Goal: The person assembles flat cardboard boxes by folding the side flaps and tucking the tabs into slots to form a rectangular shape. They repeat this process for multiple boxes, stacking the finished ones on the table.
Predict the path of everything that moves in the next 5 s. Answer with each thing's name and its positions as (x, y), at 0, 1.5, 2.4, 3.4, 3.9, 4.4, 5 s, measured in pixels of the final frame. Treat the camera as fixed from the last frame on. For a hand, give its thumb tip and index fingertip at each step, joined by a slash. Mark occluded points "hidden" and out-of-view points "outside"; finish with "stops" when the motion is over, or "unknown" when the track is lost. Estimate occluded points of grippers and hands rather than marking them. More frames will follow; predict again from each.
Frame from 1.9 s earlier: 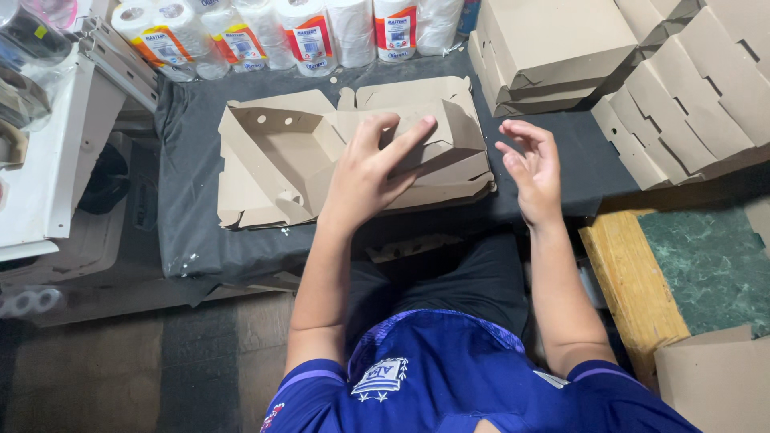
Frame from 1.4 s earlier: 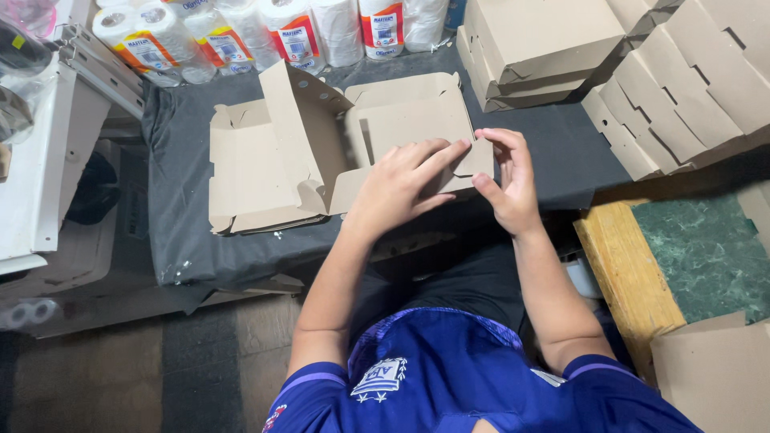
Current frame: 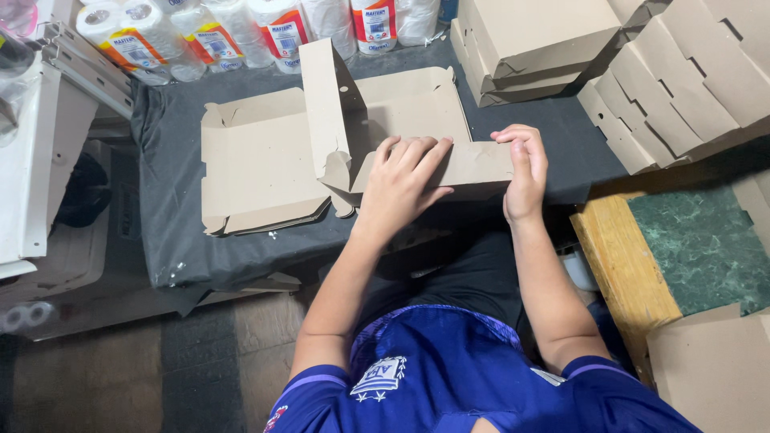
brown cardboard pizza box: (385, 150) (377, 141) (380, 144) (386, 144) (374, 148) (388, 160) (437, 190)
left hand: (447, 192)/(449, 141) (373, 180)/(349, 155) (358, 173)/(333, 170) (348, 177)/(327, 179) (343, 178)/(326, 176) (353, 186)/(332, 186) (385, 255)/(381, 228)
right hand: (519, 140)/(499, 144) (384, 154)/(369, 135) (349, 146)/(336, 135) (353, 153)/(341, 140) (356, 146)/(350, 134) (398, 265)/(380, 257) (428, 227)/(434, 214)

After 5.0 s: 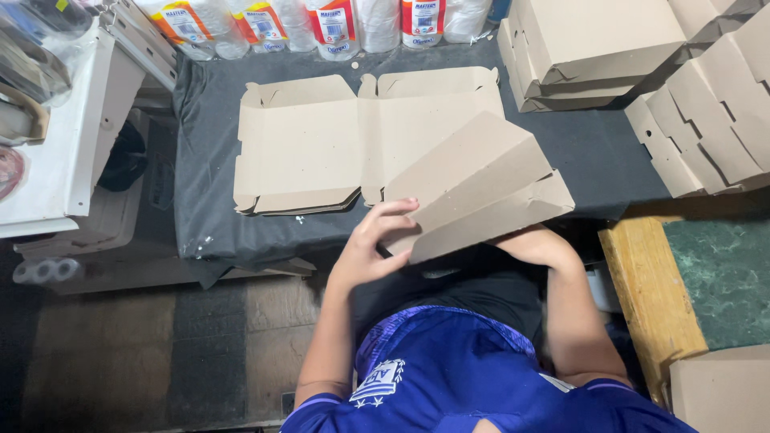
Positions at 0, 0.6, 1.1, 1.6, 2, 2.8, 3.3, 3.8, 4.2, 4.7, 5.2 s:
brown cardboard pizza box: (475, 192) (465, 132) (462, 125) (473, 147) (461, 171) (456, 169) (445, 158) (438, 151) (475, 122) (496, 96) (580, 47)
left hand: (417, 252)/(416, 225) (468, 253)/(490, 240) (458, 227)/(465, 215) (386, 192)/(363, 150) (387, 176)/(372, 135) (376, 170)/(376, 140) (379, 166)/(362, 136) (392, 170)/(379, 144) (426, 212)/(393, 133) (430, 138)/(406, 102) (480, 113)/(455, 78)
right hand: (461, 229)/(467, 216) (495, 238)/(487, 189) (505, 174)/(500, 162) (517, 190)/(503, 168) (510, 199)/(500, 169) (502, 174)/(503, 154) (496, 169)/(501, 143) (508, 176)/(515, 118) (525, 167)/(547, 131) (550, 172)/(553, 152) (571, 126)/(584, 132)

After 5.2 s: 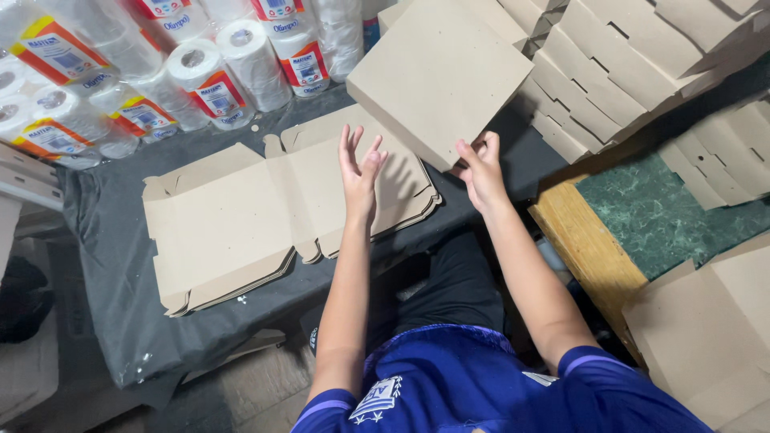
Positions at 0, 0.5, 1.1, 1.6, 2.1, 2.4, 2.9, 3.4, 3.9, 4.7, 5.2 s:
brown cardboard pizza box: (439, 75) (459, 36) (459, 24) (447, 39) stops
brown cardboard pizza box: (289, 202) (289, 202) (289, 202) (289, 202) (287, 199) (286, 202) (286, 203) (285, 202) (285, 200) (285, 198) (263, 183)
left hand: (376, 152)/(345, 126) (413, 198)/(401, 176) (410, 211)/(405, 198) (393, 228)/(391, 209) (377, 202)/(378, 202) (376, 208)/(376, 205) (376, 211)/(377, 207) (376, 214)/(378, 209) (380, 214)/(380, 209) (370, 215)/(339, 191) (322, 195)/(283, 161)
right hand: (460, 139)/(473, 140) (463, 72)/(473, 84) (453, 53)/(460, 74) (435, 102)/(438, 105) (422, 159)/(423, 151) (411, 163)/(415, 155) (395, 182)/(398, 175) (392, 189)/(394, 182) (394, 180)/(404, 180) (383, 166)/(377, 165) (375, 113)/(367, 111)

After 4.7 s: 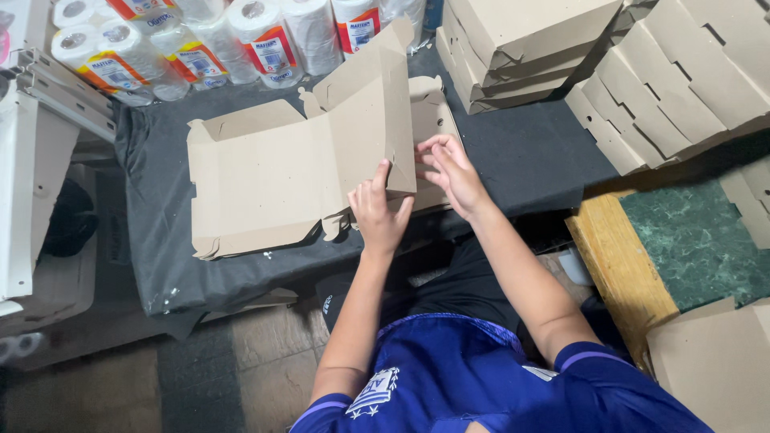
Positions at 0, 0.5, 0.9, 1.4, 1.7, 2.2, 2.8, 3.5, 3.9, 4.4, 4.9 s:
brown cardboard pizza box: (325, 162) (307, 144) (277, 114) (258, 142) (262, 183) (260, 211) (268, 210) (267, 209) (270, 206) (279, 192) (305, 182)
left hand: (409, 192)/(384, 162) (368, 162)/(337, 122) (322, 127)/(291, 60) (283, 179)/(227, 126) (302, 245)/(257, 198) (319, 258)/(278, 227) (329, 253)/(292, 224) (347, 247)/(315, 214) (356, 245)/(318, 202) (343, 234)/(329, 195) (408, 203)/(400, 162)
right hand: (432, 143)/(426, 142) (436, 86)/(426, 83) (438, 86)/(426, 82) (410, 86)/(395, 73) (409, 81)/(386, 61) (366, 130)/(350, 131) (376, 153)/(375, 154) (382, 157)/(379, 148) (389, 155)/(385, 147) (414, 163)/(410, 158) (455, 228)/(457, 153)

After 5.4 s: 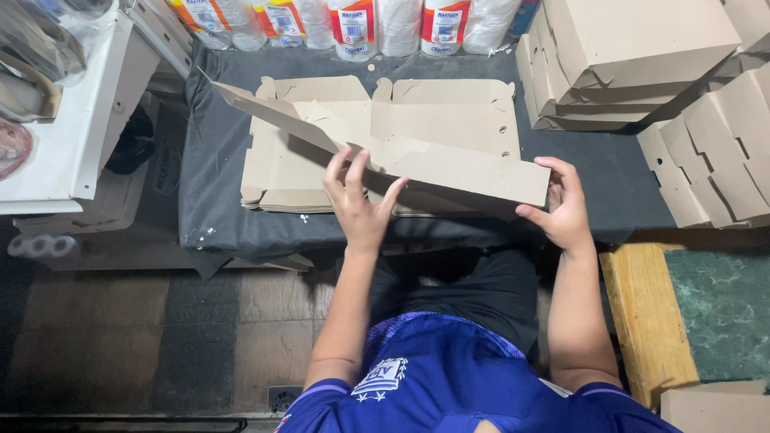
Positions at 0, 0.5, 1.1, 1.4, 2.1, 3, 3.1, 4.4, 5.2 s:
brown cardboard pizza box: (379, 159) (382, 157) (402, 156) (413, 156) (413, 160) (423, 138) (423, 127) (419, 113) (447, 127)
left hand: (406, 177)/(366, 151) (401, 185)/(373, 141) (409, 206)/(405, 171) (410, 211)/(412, 177) (407, 214)/(413, 178) (401, 180)/(386, 156) (387, 172)/(370, 149) (357, 167)/(364, 164) (399, 201)/(395, 203)
right hand: (517, 209)/(542, 159) (522, 210)/(546, 162) (532, 195)/(547, 133) (533, 192)/(543, 129) (531, 193)/(540, 132) (521, 181)/(556, 148) (531, 175)/(568, 147) (479, 170)/(496, 161) (469, 158)/(486, 146)

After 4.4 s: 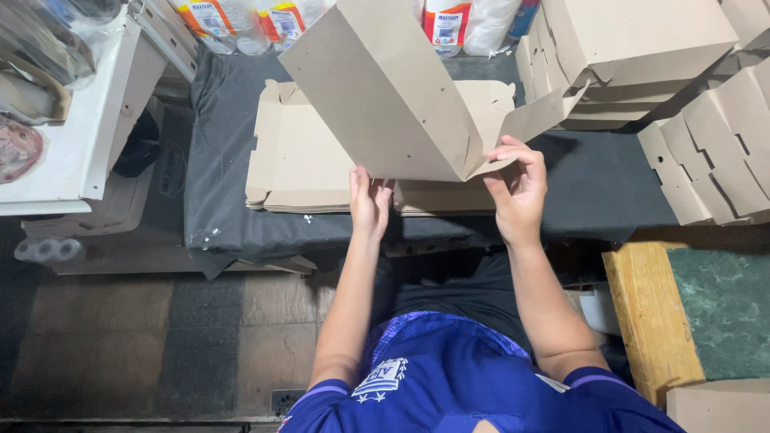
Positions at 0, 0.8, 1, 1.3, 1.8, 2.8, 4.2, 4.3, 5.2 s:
brown cardboard pizza box: (421, 114) (449, 128) (443, 132) (436, 138) (432, 143) (430, 145) (437, 143) (436, 143) (429, 139)
left hand: (360, 168)/(367, 165) (402, 203)/(398, 204) (394, 188)/(391, 181) (421, 179)/(409, 147) (430, 187)/(415, 160) (431, 191)/(417, 165) (428, 195)/(417, 172) (428, 197)/(417, 174) (421, 193)/(405, 173)
right hand: (481, 169)/(498, 160) (471, 158)/(488, 145) (457, 165)/(466, 155) (444, 176)/(456, 153) (444, 181)/(444, 152) (445, 178)/(440, 162) (437, 183)/(436, 161) (437, 184)/(436, 162) (432, 188)/(423, 175)

